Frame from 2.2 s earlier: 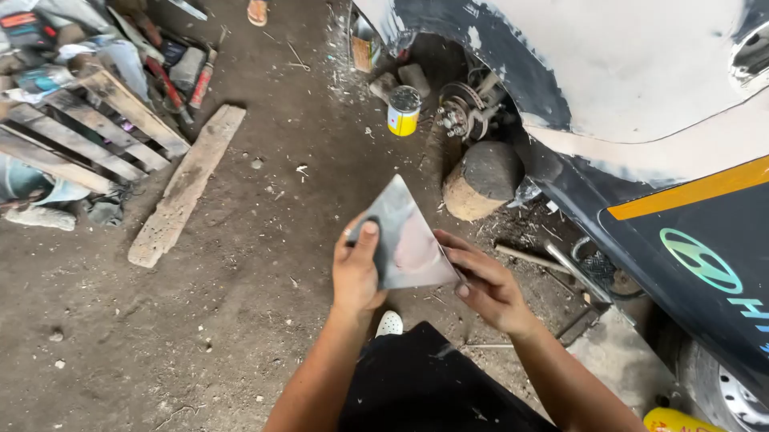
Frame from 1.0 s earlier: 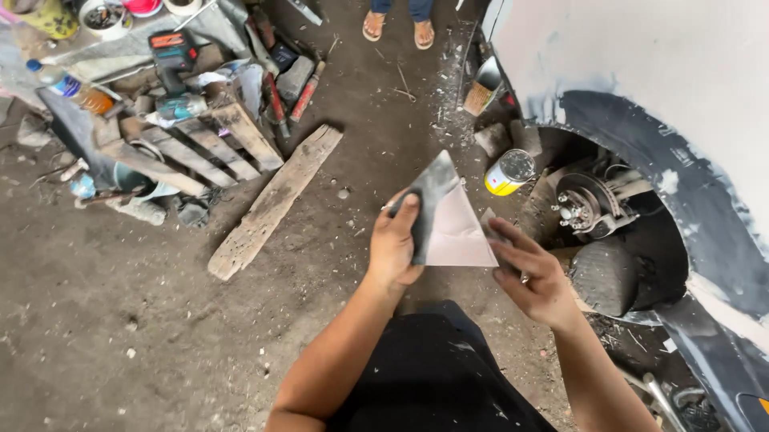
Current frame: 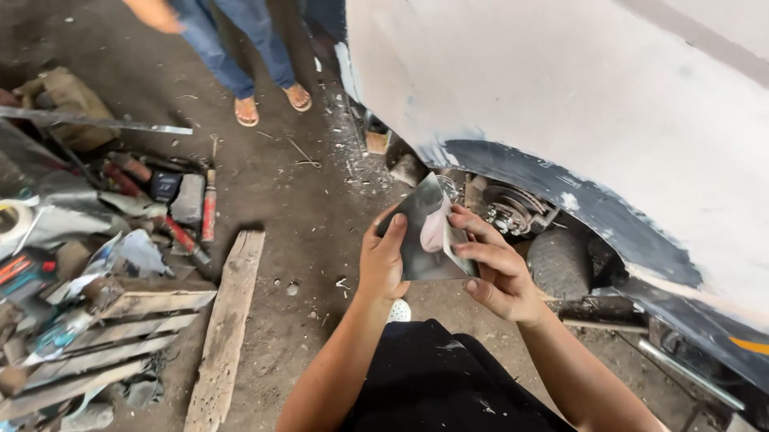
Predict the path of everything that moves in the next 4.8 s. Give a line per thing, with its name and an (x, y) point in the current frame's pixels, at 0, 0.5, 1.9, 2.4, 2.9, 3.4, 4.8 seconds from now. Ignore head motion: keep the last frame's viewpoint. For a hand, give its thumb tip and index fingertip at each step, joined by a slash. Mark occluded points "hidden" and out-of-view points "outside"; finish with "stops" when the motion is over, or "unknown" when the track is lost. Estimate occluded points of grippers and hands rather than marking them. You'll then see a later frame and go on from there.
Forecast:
wide tapered metal putty knife: (424, 234) (422, 236) (574, 299) (658, 265) (669, 228) (672, 179) (617, 216)
small rectangular metal spreader: (458, 244) (491, 247) (646, 359) (629, 343) (767, 309) (682, 278) outside
left hand: (401, 218)/(410, 205) (393, 215)/(405, 206) (558, 264)/(573, 266) (651, 237)/(654, 237) (655, 201)/(661, 205) (666, 151)/(663, 151) (616, 187)/(615, 197)
right hand: (465, 288)/(455, 260) (475, 275)/(482, 233) (639, 383)/(651, 352) (620, 360)/(620, 330) outside (702, 296)/(682, 274) outside

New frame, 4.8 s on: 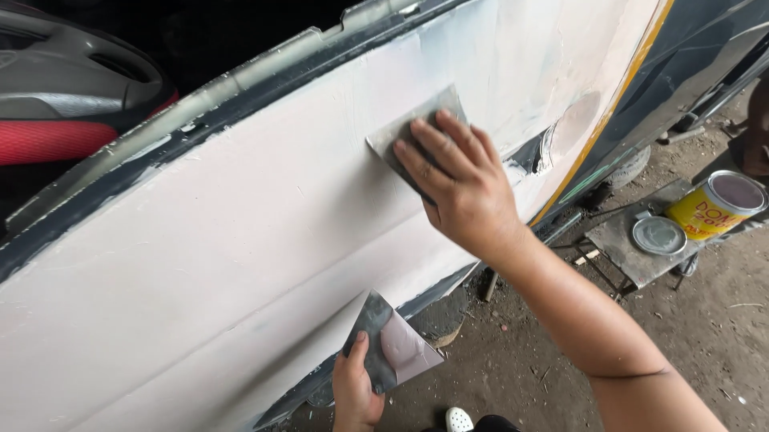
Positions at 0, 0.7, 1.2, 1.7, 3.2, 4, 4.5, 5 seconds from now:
wide tapered metal putty knife: (389, 344) (406, 300) (367, 296) (374, 346) (367, 364) (378, 366) (373, 373) (373, 373)
small rectangular metal spreader: (417, 142) (470, 317) (441, 330) (431, 110) (453, 109) (491, 198) (491, 123) (477, 149)
left hand: (359, 335)/(371, 324) (373, 295)/(381, 282) (347, 312)/(348, 288) (341, 347)/(352, 334) (341, 364)/(348, 353) (349, 359)/(357, 346) (345, 368)/(354, 356) (345, 368)/(355, 357)
right hand: (423, 173)/(399, 145) (480, 338)/(457, 305) (452, 367)/(431, 346) (448, 137)/(427, 106) (474, 135)/(457, 99) (491, 221)/(484, 195) (507, 152)/(490, 120) (481, 178)/(461, 148)

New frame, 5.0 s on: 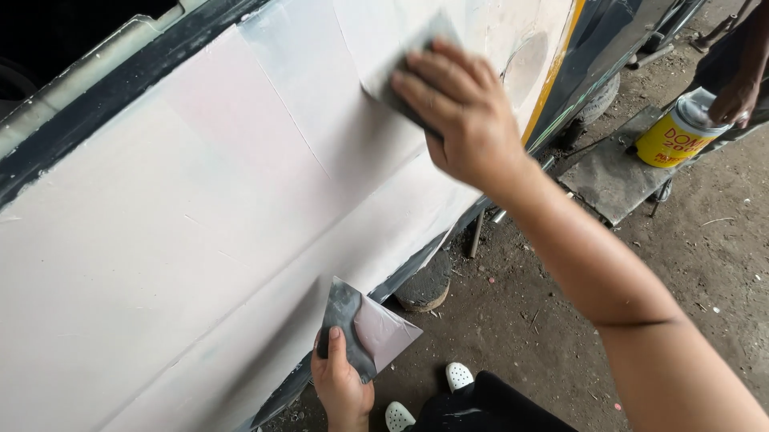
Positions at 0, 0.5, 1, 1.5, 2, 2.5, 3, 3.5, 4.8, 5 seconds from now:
wide tapered metal putty knife: (363, 329) (366, 323) (369, 325) (373, 323) (371, 325) (355, 312) (379, 310) (385, 331) (324, 394) (341, 395)
small rectangular metal spreader: (417, 74) (410, 88) (423, 69) (403, 80) (409, 81) (392, 318) (405, 319) (400, 341) (427, 327) (426, 298)
left hand: (333, 329)/(343, 317) (336, 327)/(340, 311) (340, 326)/(349, 315) (343, 322)/(352, 309) (343, 320)/(351, 309) (329, 314)/(333, 297) (379, 329)/(376, 306) (360, 326)/(366, 307) (290, 404)/(295, 379) (308, 397)/(318, 375)
right hand: (429, 107)/(397, 76) (429, 129)/(400, 91) (436, 106)/(405, 72) (422, 116)/(393, 79) (424, 112)/(394, 82) (412, 335)/(381, 309) (414, 363)/(395, 334) (425, 385)/(402, 365) (451, 322)/(421, 306) (444, 301)/(423, 280)

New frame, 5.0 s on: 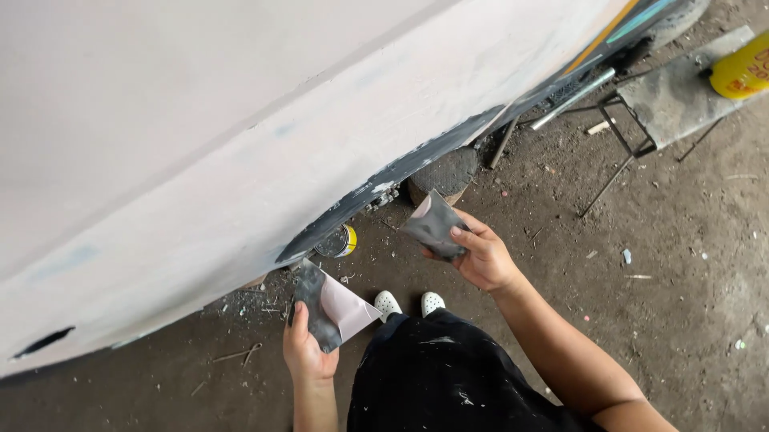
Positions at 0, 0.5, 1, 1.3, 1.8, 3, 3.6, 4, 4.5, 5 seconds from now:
wide tapered metal putty knife: (330, 307) (345, 307) (355, 309) (354, 306) (353, 304) (356, 306) (357, 310) (360, 310) (344, 305) (354, 258)
small rectangular metal spreader: (436, 226) (444, 123) (448, 118) (443, 107) (433, 89) (443, 126) (436, 167) (415, 138) (407, 169) (410, 283)
left hand: (299, 303)/(310, 286) (317, 295)/(329, 284) (329, 292)/(341, 284) (329, 293)/(338, 284) (327, 289)/(338, 280) (331, 292)/(345, 283) (330, 295)/(344, 288) (336, 296)/(349, 287) (317, 292)/(331, 279) (321, 251)/(326, 234)
right hand: (455, 230)/(436, 207) (442, 154)/(436, 125) (438, 147)/(431, 120) (441, 145)/(431, 112) (437, 126)/(414, 91) (443, 165)/(430, 131) (437, 194)/(425, 169) (418, 175)/(400, 146) (409, 194)/(394, 169) (424, 293)/(404, 269)

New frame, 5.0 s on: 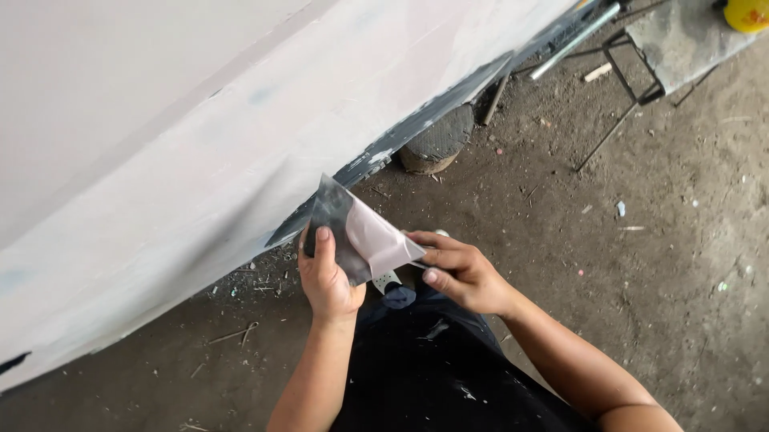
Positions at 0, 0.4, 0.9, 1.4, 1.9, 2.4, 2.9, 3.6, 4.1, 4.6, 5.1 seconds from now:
wide tapered metal putty knife: (359, 235) (375, 226) (362, 252) (383, 261) (387, 255) (391, 264) (430, 212) (493, 238) (452, 276) (390, 252) (341, 281)
small rectangular metal spreader: (419, 260) (428, 244) (490, 182) (453, 136) (435, 135) (452, 89) (502, 222) (505, 250) (496, 293) (486, 259) (438, 285)
left hand: (323, 229)/(327, 210) (355, 245)/(360, 219) (330, 248)/(335, 222) (352, 252)/(358, 231) (355, 245)/(364, 226) (359, 254)/(368, 235) (403, 212)/(408, 195) (490, 255)/(487, 227) (425, 265)/(437, 241) (359, 264)/(375, 247) (308, 307)/(313, 280)
right hand: (435, 271)/(413, 245) (428, 288)/(417, 258) (510, 182)/(491, 169) (467, 127)/(455, 129) (451, 126)/(441, 128) (471, 70)/(458, 76) (508, 244)/(490, 210) (499, 304)/(488, 280) (521, 342)/(502, 311) (488, 295)/(477, 253) (467, 293)/(442, 272)

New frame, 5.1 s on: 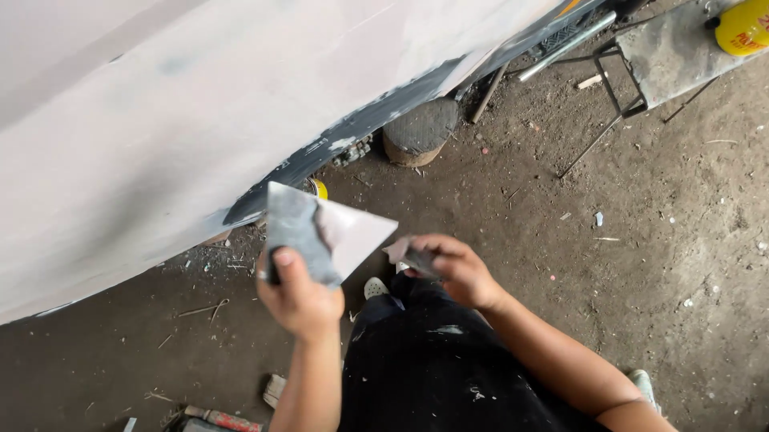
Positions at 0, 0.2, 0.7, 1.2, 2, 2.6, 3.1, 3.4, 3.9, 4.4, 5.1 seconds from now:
wide tapered metal putty knife: (318, 234) (299, 259) (317, 256) (327, 262) (349, 237) (355, 186) (344, 158) (313, 228) (311, 241) (315, 238) (349, 212)
small rectangular metal spreader: (411, 256) (432, 237) (428, 227) (462, 76) (423, 86) (429, 144) (420, 190) (432, 87) (402, 95) (384, 117) (396, 208)
left hand: (283, 255)/(291, 231) (255, 261)/(263, 232) (278, 247)/(293, 228) (294, 243)/(309, 230) (316, 223)/(327, 211) (333, 196)/(334, 177) (343, 193)/(318, 169) (289, 237)/(283, 218) (285, 248)/(284, 233) (289, 243)/(293, 229) (321, 202)/(328, 194)
right hand: (438, 264)/(416, 244) (466, 226)/(427, 214) (462, 217)/(429, 206) (467, 91)/(469, 66) (405, 114)/(414, 84) (423, 175)/(424, 135) (431, 216)/(413, 192) (417, 128)/(423, 94) (382, 126)/(380, 106) (361, 142)/(361, 128) (416, 231)/(399, 201)

